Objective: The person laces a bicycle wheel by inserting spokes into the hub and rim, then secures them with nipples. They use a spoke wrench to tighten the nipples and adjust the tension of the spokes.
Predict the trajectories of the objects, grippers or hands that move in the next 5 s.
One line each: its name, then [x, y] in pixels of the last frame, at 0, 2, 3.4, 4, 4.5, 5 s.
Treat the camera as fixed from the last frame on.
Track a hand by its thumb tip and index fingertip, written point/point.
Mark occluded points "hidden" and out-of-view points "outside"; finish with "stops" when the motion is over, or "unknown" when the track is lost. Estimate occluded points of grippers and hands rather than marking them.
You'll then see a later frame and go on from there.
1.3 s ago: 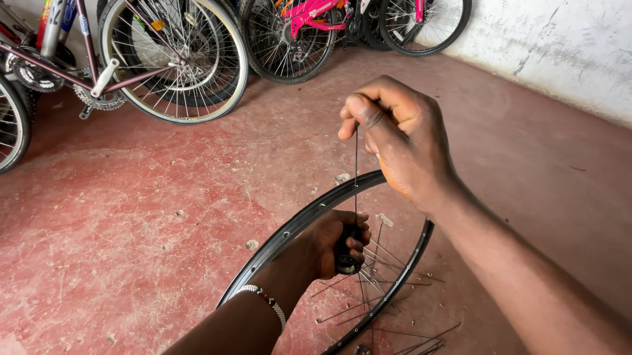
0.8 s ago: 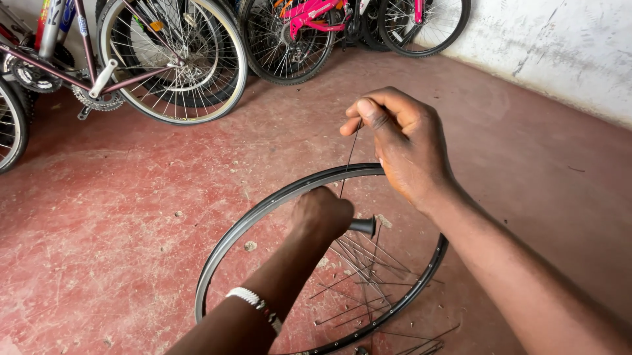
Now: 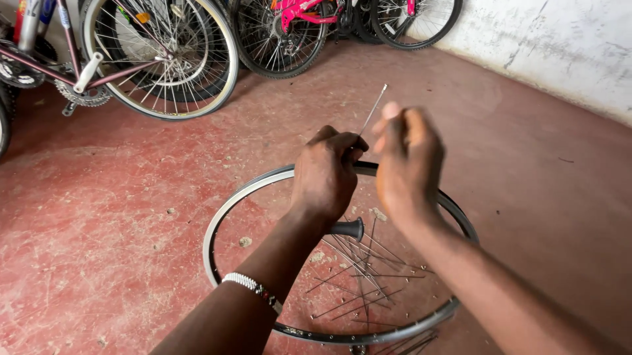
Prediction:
black bicycle rim: [341, 252] [367, 223] [357, 196] [357, 198] stops
black wheel hub: [344, 229] hidden hidden [362, 205] [354, 223] [362, 218]
metal spoke with nipple: [361, 131] [398, 131] [375, 115] [384, 115] [395, 121] [398, 129]
round metal spoke wrench: [357, 350] hidden [413, 103] [409, 117] [406, 112] [408, 102]
left hand: [357, 152]/[363, 152] [387, 157]/[395, 149] [371, 132]/[382, 120] [376, 139]/[387, 135] [390, 147]/[397, 148] [396, 148]/[401, 147]
right hand: [393, 110]/[379, 130] outside [416, 126]/[405, 106] [425, 121]/[403, 130] [416, 127]/[403, 118] [417, 121]/[410, 107]

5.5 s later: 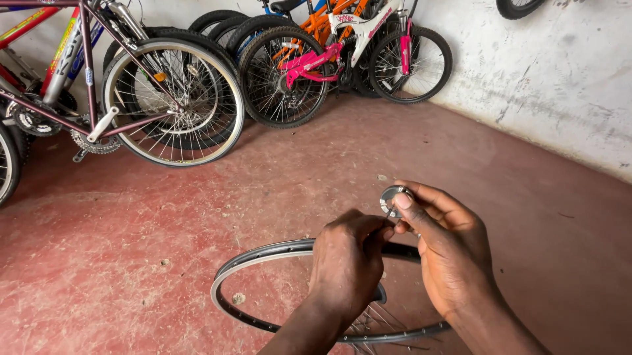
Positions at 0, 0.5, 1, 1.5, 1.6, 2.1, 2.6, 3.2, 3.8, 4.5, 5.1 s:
black bicycle rim: [341, 291] [333, 292] [341, 292] [342, 290] [341, 288] [335, 285] [334, 278] stops
black wheel hub: [373, 295] [369, 309] [356, 321] [343, 310] [354, 311] [347, 307] [343, 319] [351, 328] stops
metal spoke with nipple: [382, 223] [375, 229] [375, 233] [361, 250] [359, 252] [349, 264] [336, 257] [342, 266] stops
round metal spoke wrench: [396, 202] [388, 206] [388, 216] [430, 221] [413, 227] [414, 224] [366, 253] [350, 241] [346, 249] [353, 242] [348, 240]
left hand: [378, 237]/[391, 230] [373, 238]/[382, 228] [382, 238]/[377, 229] [381, 237]/[374, 234] [376, 228]/[371, 220] [347, 273]/[364, 265] [346, 268]/[355, 257] [356, 264]/[361, 267] [353, 262]/[358, 266] [355, 265]/[360, 269] [356, 270]/[363, 272]
right hand: [405, 206]/[396, 189] [395, 214]/[394, 192] [391, 218]/[393, 202] [413, 203]/[411, 201] [387, 226]/[390, 221] [393, 226]/[397, 225] [365, 262]/[363, 246] [354, 254]/[353, 238] [350, 256]/[345, 242] [352, 250]/[351, 236] [345, 250]/[342, 243]

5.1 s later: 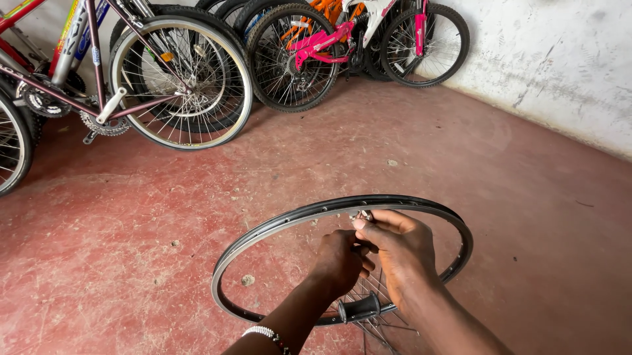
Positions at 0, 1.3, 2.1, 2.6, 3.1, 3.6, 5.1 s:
black wheel hub: [359, 309] [374, 320] [368, 317] [367, 319] [370, 318] [370, 314] [377, 323]
metal spoke with nipple: [354, 248] [360, 247] [359, 248] [358, 248] [361, 248] [361, 250] [364, 262]
round metal spoke wrench: [362, 218] [362, 201] [366, 201] [366, 200] [369, 206] [370, 202] [378, 214]
left hand: [368, 251]/[375, 253] [356, 264]/[362, 291] [355, 262]/[360, 286] [355, 260]/[358, 286] [357, 261]/[362, 287] [357, 259]/[359, 282] [362, 268]/[364, 290]
right hand: [359, 228]/[355, 221] [371, 203]/[358, 202] [353, 217]/[367, 197] [368, 204]/[358, 199] [388, 197]/[361, 205] [386, 197]/[374, 202] [377, 212]/[384, 219]

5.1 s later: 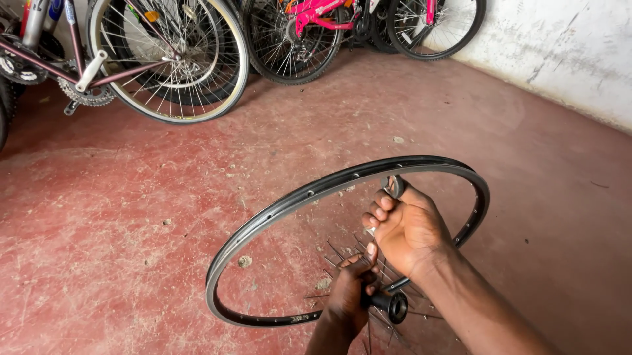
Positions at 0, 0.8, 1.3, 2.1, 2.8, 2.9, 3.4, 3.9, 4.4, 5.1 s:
black bicycle rim: [348, 242] [343, 239] [339, 236] [336, 237] [340, 239] [333, 239] [321, 246] [327, 264] [338, 251] [346, 242]
black wheel hub: [385, 304] [383, 298] [383, 294] [386, 297] [355, 289] [349, 288] [320, 281] [342, 312] [343, 306] [282, 276]
metal spoke with nipple: [373, 239] [373, 231] [368, 226] [369, 226] [367, 225] [358, 218] [324, 213] [368, 227] [362, 219] [375, 162]
round metal spoke wrench: [393, 186] [393, 179] [384, 169] [382, 164] [389, 182] [390, 188] [408, 176] [437, 156] [426, 160] [445, 143]
left hand: [370, 245]/[372, 268] [368, 241]/[370, 263] [364, 239]/[369, 257] [365, 241]/[372, 262] [398, 256]/[379, 259] [390, 256]/[371, 259] [339, 202]/[346, 215] [363, 233]/[372, 236] [378, 216]/[384, 230] [362, 147]/[385, 190]
right hand: [392, 183]/[399, 191] [388, 173]/[383, 184] [405, 163]/[370, 170] [405, 160]/[383, 167] [401, 163]/[382, 186] [393, 163]/[386, 187] [449, 140]/[444, 164] [379, 156]/[381, 155] [362, 179]/[374, 172] [402, 140]/[390, 133]

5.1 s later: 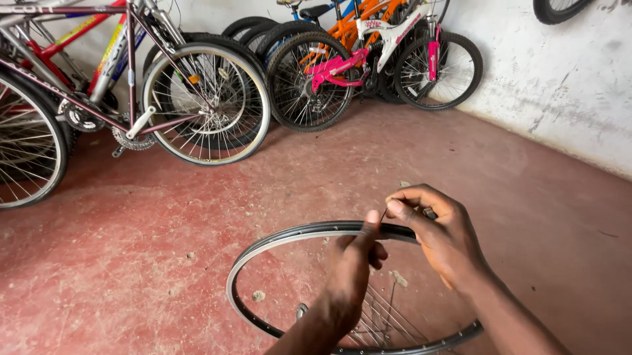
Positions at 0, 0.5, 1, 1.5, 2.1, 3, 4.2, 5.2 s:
black bicycle rim: [357, 288] [357, 300] [357, 299] [358, 300] [356, 303] [361, 300] stops
black wheel hub: [308, 315] [358, 328] [359, 324] [361, 320] [350, 329] [352, 324] stops
round metal spoke wrench: [429, 213] [420, 216] [421, 221] [423, 221] [420, 228] [424, 224] stops
left hand: [368, 214]/[386, 246] [373, 229]/[368, 248] [374, 229]/[370, 246] [373, 229]/[373, 247] [370, 232]/[370, 251] [376, 231]/[378, 248] [376, 228]/[380, 248] [367, 226]/[377, 247]
right hand: [397, 210]/[389, 203] [379, 208]/[387, 207] [382, 209]/[380, 212] [384, 210]/[384, 206] [382, 217]/[378, 202] [387, 211]/[379, 205] [388, 209]/[389, 203] [400, 215]/[382, 204]

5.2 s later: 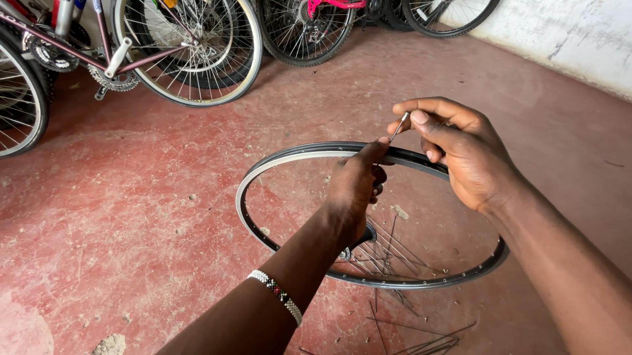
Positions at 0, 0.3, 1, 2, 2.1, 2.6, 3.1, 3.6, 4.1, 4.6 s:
right hand: [418, 120]/[397, 112] [408, 120]/[400, 116] [413, 111]/[398, 112] [407, 116]/[402, 112] stops

